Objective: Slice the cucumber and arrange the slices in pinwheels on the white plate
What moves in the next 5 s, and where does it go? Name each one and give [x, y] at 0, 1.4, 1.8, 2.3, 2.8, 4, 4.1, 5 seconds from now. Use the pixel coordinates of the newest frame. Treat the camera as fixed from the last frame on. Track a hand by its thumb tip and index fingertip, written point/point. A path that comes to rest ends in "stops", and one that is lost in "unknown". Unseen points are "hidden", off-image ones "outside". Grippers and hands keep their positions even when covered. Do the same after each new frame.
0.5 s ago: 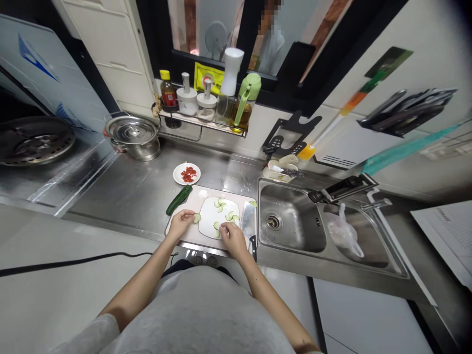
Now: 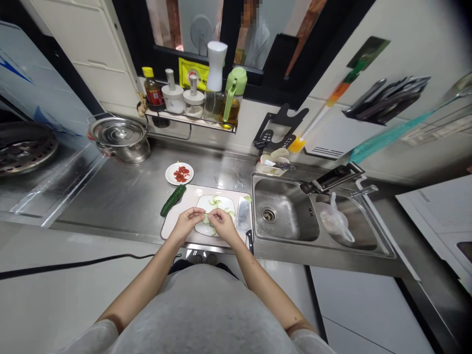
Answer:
thin cucumber slice: [206, 218] [209, 214] [211, 222] [213, 227] stops
left hand: [206, 214]/[203, 212] [209, 216]/[207, 206] [210, 225]/[210, 221] [211, 226]/[212, 225] stops
right hand: [209, 215]/[209, 217] [213, 218]/[214, 220] [216, 223]/[217, 223] [217, 225]/[217, 225] [217, 227]/[216, 225] [223, 226]/[221, 225] [223, 226]/[221, 224] [217, 224]/[217, 225]

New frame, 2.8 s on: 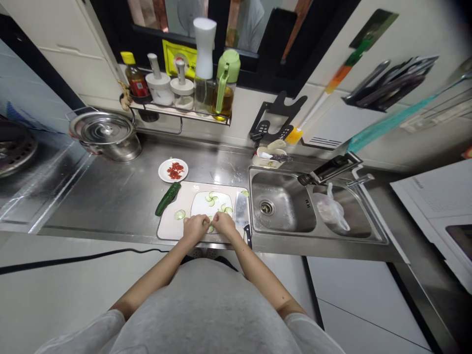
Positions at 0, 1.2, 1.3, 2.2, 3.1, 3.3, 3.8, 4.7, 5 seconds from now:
thin cucumber slice: [180, 214] [180, 214] [180, 214] [180, 214] [180, 214] [180, 214] [180, 214] [183, 212] [204, 211]
left hand: [208, 223]/[209, 224] [209, 222]/[208, 222] [208, 222]/[208, 223] [209, 222]/[209, 222] [210, 222]/[211, 222] [210, 221]/[211, 222] [177, 215]/[179, 208] [182, 212]/[184, 215] [203, 212]/[202, 213]
right hand: [215, 223]/[214, 222] [221, 223]/[219, 221] [221, 223]/[218, 221] [215, 221]/[215, 221] [217, 223]/[217, 221] [218, 222]/[217, 220] [226, 221]/[222, 221] [217, 218]/[214, 219] [208, 213]/[205, 210]

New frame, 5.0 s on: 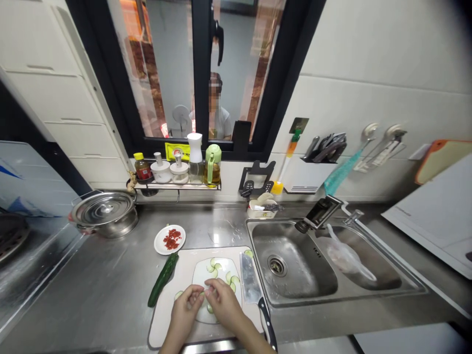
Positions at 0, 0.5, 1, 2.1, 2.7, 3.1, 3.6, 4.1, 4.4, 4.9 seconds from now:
thin cucumber slice: [204, 292] [209, 295] [210, 294] [198, 281] [196, 278] [196, 280] stops
left hand: [204, 291]/[201, 292] [211, 293]/[206, 290] [208, 281]/[210, 290] [200, 283]/[197, 273] [192, 283]/[196, 270] [194, 283]/[198, 275] [195, 282]/[196, 277] [195, 282]/[196, 277] [195, 284]/[197, 278] [189, 281]/[190, 275]
right hand: [209, 291]/[205, 287] [213, 290]/[212, 293] [211, 281]/[210, 286] [204, 286]/[203, 289] [201, 285]/[201, 287] [200, 286]/[201, 285] [199, 293]/[201, 290] [200, 293]/[202, 291] [200, 294]/[202, 292] [206, 284]/[208, 277]

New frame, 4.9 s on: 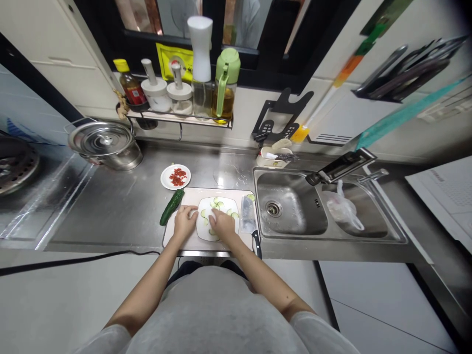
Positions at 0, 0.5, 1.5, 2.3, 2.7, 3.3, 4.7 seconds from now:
thin cucumber slice: [186, 223] [186, 223] [205, 232] [209, 226] [207, 228] [207, 222] [201, 217]
left hand: [196, 212]/[197, 208] [182, 224]/[179, 219] [204, 229]/[201, 223] [205, 220]/[207, 221] [207, 223]/[206, 219] [208, 224]/[205, 214] [200, 221]/[200, 215]
right hand: [211, 216]/[213, 211] [242, 213]/[239, 214] [216, 230]/[215, 228] [213, 223]/[213, 225] [210, 227]/[210, 228] [210, 228]/[211, 230] [206, 217]/[208, 218]

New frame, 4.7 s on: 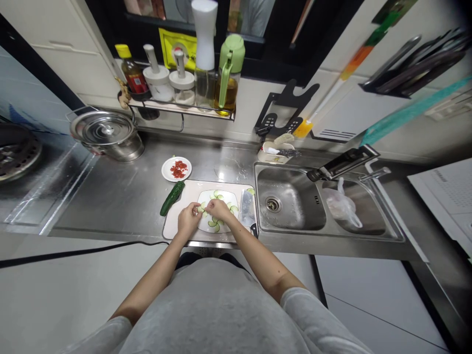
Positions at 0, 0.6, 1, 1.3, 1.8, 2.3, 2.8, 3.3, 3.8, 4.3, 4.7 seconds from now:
left hand: [200, 212]/[200, 207] [201, 211]/[200, 205] [203, 208]/[203, 209] [203, 209]/[203, 209] [203, 209]/[202, 208] [197, 207]/[197, 205] [197, 209]/[197, 206] [200, 209]/[198, 206] [200, 209]/[198, 206] [196, 205]/[195, 202] [178, 188]/[178, 186]
right hand: [206, 209]/[208, 210] [206, 207]/[208, 207] [207, 207]/[209, 207] [209, 207]/[209, 208] [209, 207]/[209, 208] [216, 203]/[215, 204] [207, 206]/[206, 208] [206, 205]/[206, 207] [208, 204]/[207, 206] [221, 202]/[220, 202] [238, 204]/[235, 205]

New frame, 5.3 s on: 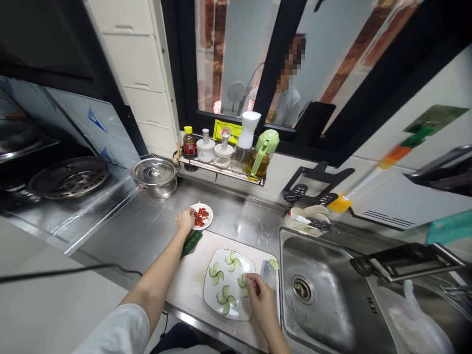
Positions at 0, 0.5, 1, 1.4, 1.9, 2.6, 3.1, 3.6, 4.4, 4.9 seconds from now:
small red chili piece: hidden hidden hidden [194, 213] [194, 214] [230, 254] [232, 259] stops
left hand: [192, 213]/[195, 212] [195, 214]/[196, 214] [195, 212]/[194, 215] [194, 214]/[196, 214] [195, 212]/[195, 214] [228, 253]/[228, 255] [228, 258]/[229, 259] stops
right hand: [246, 278]/[245, 280] [251, 278]/[248, 281] [250, 280]/[248, 283] [251, 282]/[248, 285] [253, 285]/[249, 289] [242, 259]/[241, 260] [234, 261]/[234, 263] stops

